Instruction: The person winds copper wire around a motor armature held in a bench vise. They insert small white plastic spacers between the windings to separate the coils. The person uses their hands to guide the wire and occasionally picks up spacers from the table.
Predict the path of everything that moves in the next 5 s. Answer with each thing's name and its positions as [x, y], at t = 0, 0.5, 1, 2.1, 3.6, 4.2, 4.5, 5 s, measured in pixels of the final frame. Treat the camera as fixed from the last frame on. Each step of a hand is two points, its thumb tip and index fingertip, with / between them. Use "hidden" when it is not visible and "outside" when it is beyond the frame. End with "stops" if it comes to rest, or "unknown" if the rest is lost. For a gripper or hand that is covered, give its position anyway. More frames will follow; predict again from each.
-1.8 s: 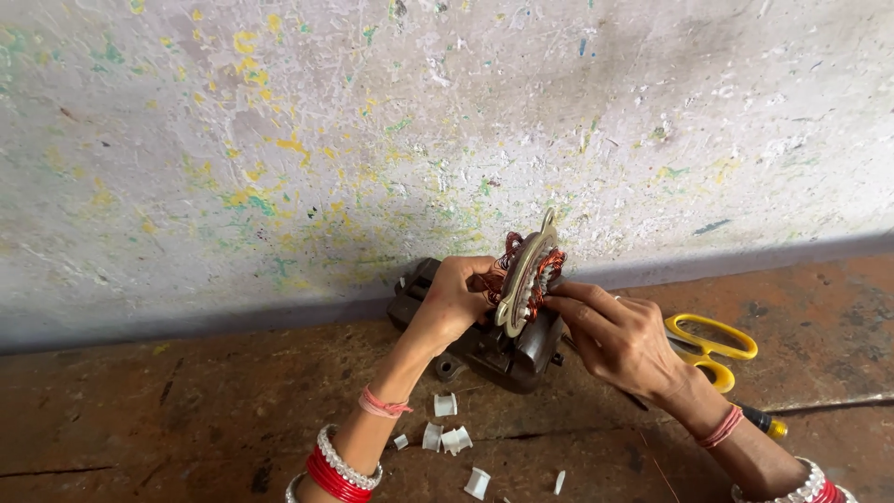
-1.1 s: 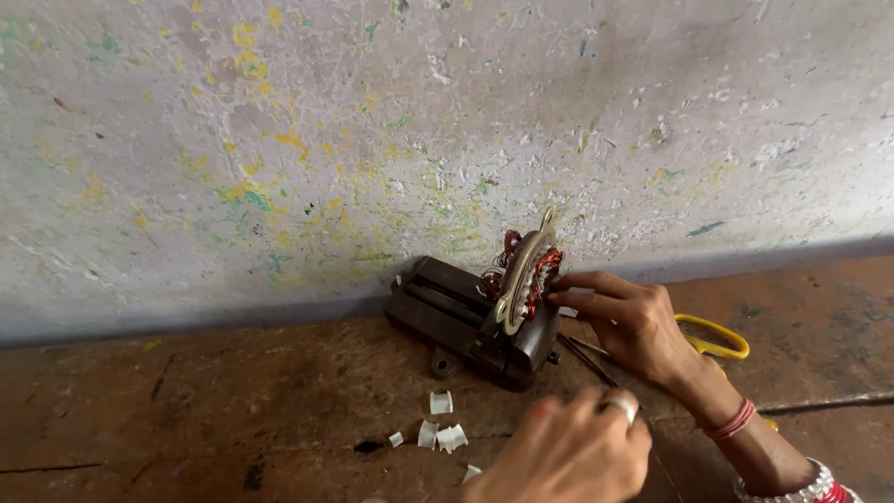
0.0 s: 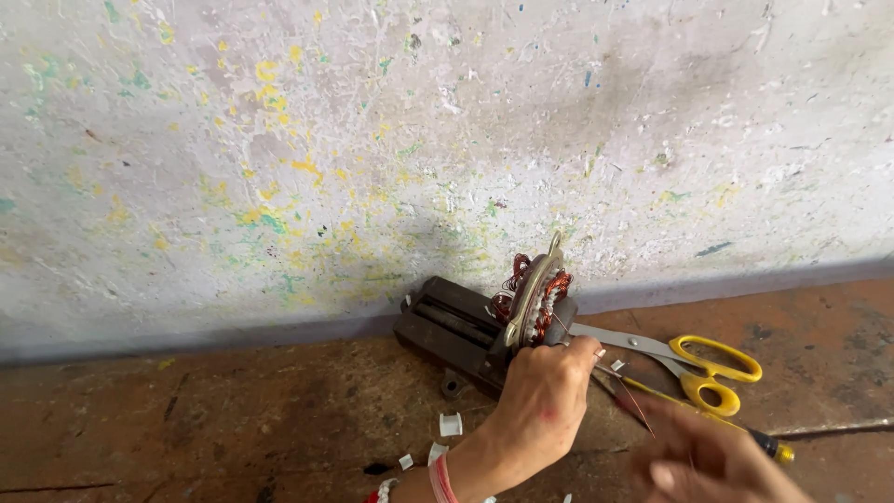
thin copper wire strand: [629, 397] [635, 316] [584, 267] [572, 337] [637, 451] [638, 455] stops
left hand: [585, 359]/[589, 367] [606, 394]/[576, 333] [485, 294]/[492, 296] [514, 315]/[536, 287] [507, 280]/[508, 278] [507, 312]/[508, 316] [503, 311]/[497, 318] [499, 293]/[495, 297]
right hand: [653, 469]/[639, 408] [721, 306]/[726, 298] [605, 262]/[606, 266] [572, 334]/[568, 323] [566, 347]/[560, 331] [567, 344]/[559, 327] stops

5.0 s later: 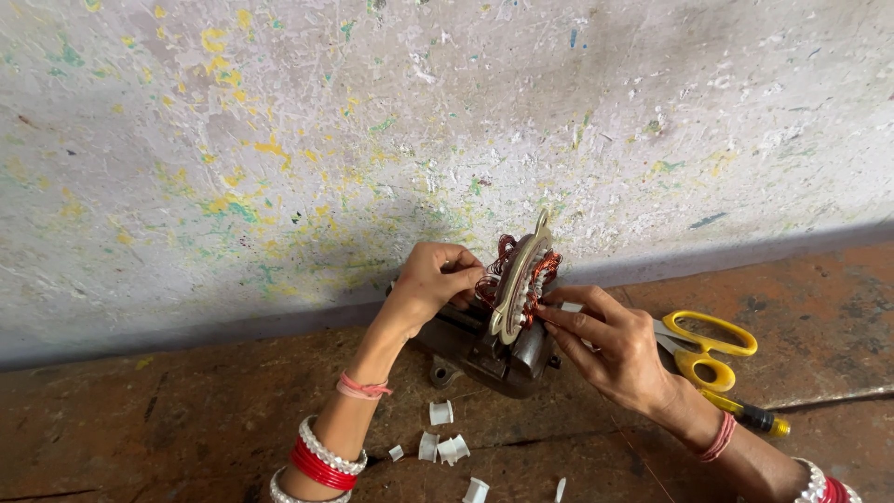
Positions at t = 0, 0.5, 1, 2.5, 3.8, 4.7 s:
thin copper wire strand: [631, 442] [633, 442] [633, 443] [563, 297] [554, 298] [540, 313]
left hand: [485, 277]/[481, 281] [494, 302]/[500, 279] [486, 305]/[492, 264] [486, 307]/[493, 276] [487, 306]/[510, 283] [501, 299]/[506, 290]
right hand: [553, 328]/[542, 310] [555, 327]/[540, 308] [559, 328]/[554, 295] [612, 310]/[590, 310] [584, 310]/[569, 301] [567, 334]/[547, 311]

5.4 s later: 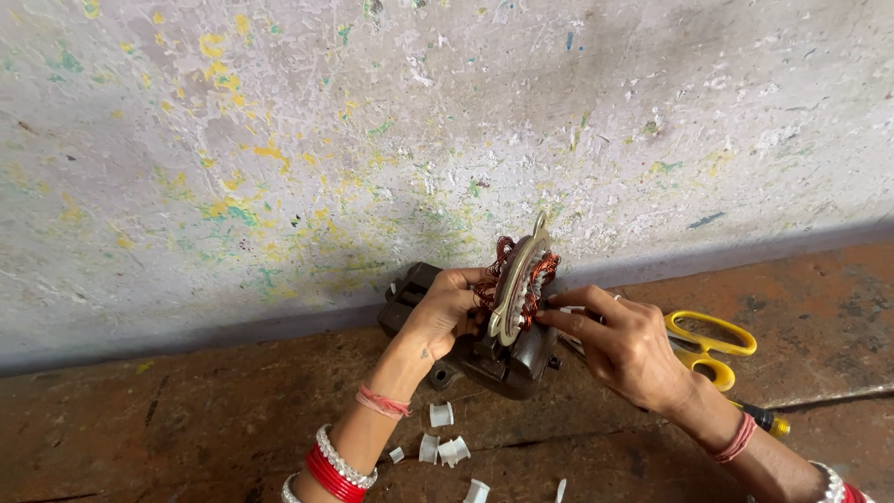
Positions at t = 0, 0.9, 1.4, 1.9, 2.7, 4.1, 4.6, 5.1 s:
thin copper wire strand: [539, 317] [543, 298] [537, 312] [539, 314] [540, 311] [541, 296] [540, 300] [542, 318]
left hand: [500, 298]/[509, 284] [500, 303]/[507, 291] [492, 310]/[505, 293] [494, 307]/[507, 294] [505, 299]/[512, 288] [480, 295]/[496, 274] [501, 300]/[506, 289] [501, 301]/[507, 293]
right hand: [587, 326]/[545, 314] [586, 320]/[552, 295] [574, 333]/[540, 307] [582, 332]/[543, 309] [589, 331]/[543, 305] [586, 332]/[548, 293] [591, 331]/[552, 299] [555, 329]/[549, 314]

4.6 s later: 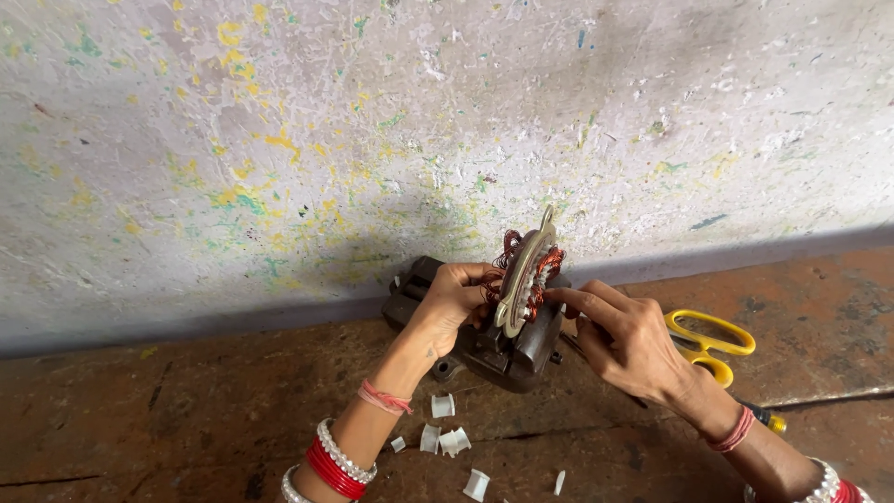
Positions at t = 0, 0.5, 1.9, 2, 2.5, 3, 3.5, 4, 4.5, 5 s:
thin copper wire strand: [545, 295] [546, 312] [542, 307] [543, 306] [565, 316] [709, 414] [711, 427] [714, 425] [687, 427] [644, 445]
right hand: [595, 326]/[557, 293] [560, 324]/[554, 309] [558, 319]/[547, 302] [568, 323]/[550, 304] [598, 317]/[550, 306] [586, 322]/[555, 299] [586, 313]/[556, 301] [584, 315]/[558, 303] [573, 322]/[556, 314] [570, 326]/[548, 323]

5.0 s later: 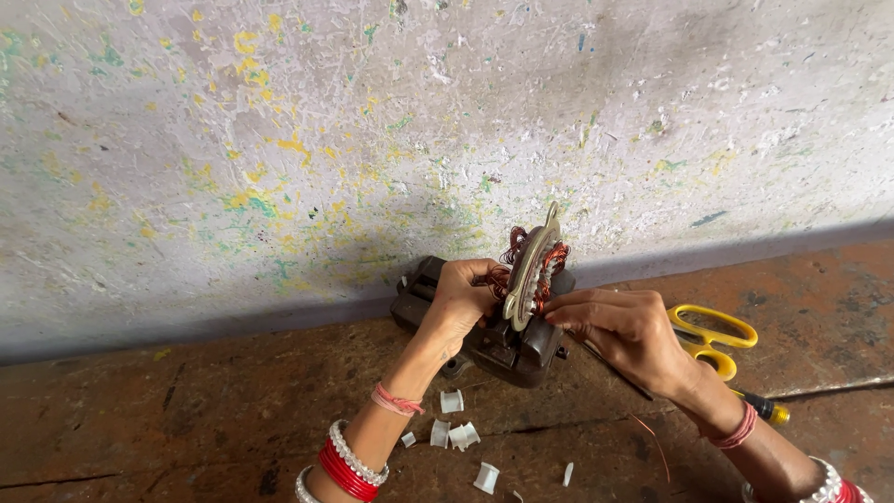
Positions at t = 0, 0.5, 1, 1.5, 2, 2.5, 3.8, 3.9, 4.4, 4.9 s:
thin copper wire strand: [651, 433] [690, 415] [698, 416] [692, 411] [694, 392] [616, 312] [556, 269] [553, 267] [556, 319] [657, 434]
left hand: [511, 296]/[516, 284] [514, 296]/[518, 285] [488, 291]/[506, 275] [613, 371]/[614, 367] [610, 352]/[597, 357] [595, 333]/[600, 324] [520, 273]/[527, 291] [519, 277]/[525, 292] [520, 286]/[526, 291] [516, 279]/[532, 265]
right hand: [576, 319]/[555, 317] [574, 310]/[563, 303] [571, 308]/[567, 304] [572, 307]/[566, 298] [608, 306]/[587, 292] [685, 319]/[675, 301] [560, 268]/[566, 274] [561, 266]/[566, 271] [566, 326]/[558, 309] [562, 314]/[563, 305]

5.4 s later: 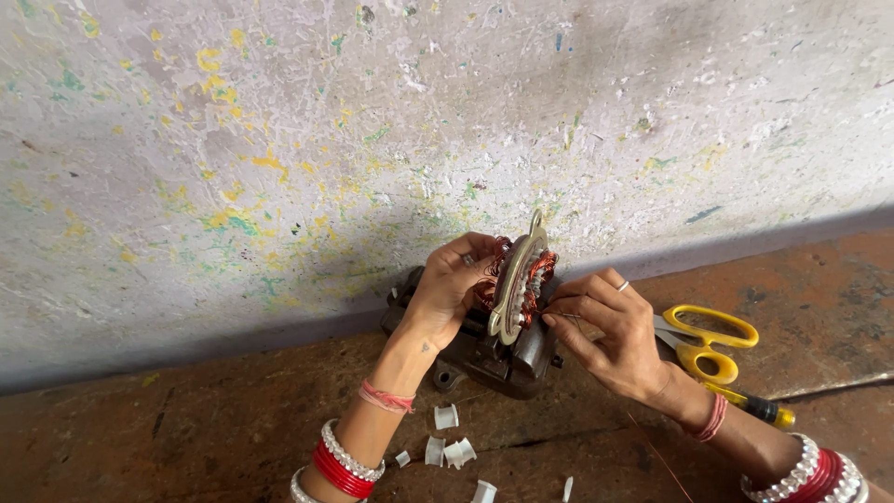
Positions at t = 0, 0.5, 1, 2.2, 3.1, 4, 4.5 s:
thin copper wire strand: [648, 442] [653, 446] [660, 453] [646, 449] [648, 447] [585, 311] [550, 298]
left hand: [496, 261]/[500, 256] [504, 306]/[513, 294] [507, 284]/[510, 299] [487, 299]/[496, 289] [491, 312]/[500, 278] [490, 304]/[492, 294] [497, 306]/[508, 290]
right hand: [553, 321]/[553, 307] [551, 321]/[552, 311] [554, 321]/[547, 307] [546, 322]/[543, 306] [551, 323]/[542, 310] [636, 299]/[617, 314] [561, 303]/[557, 296]

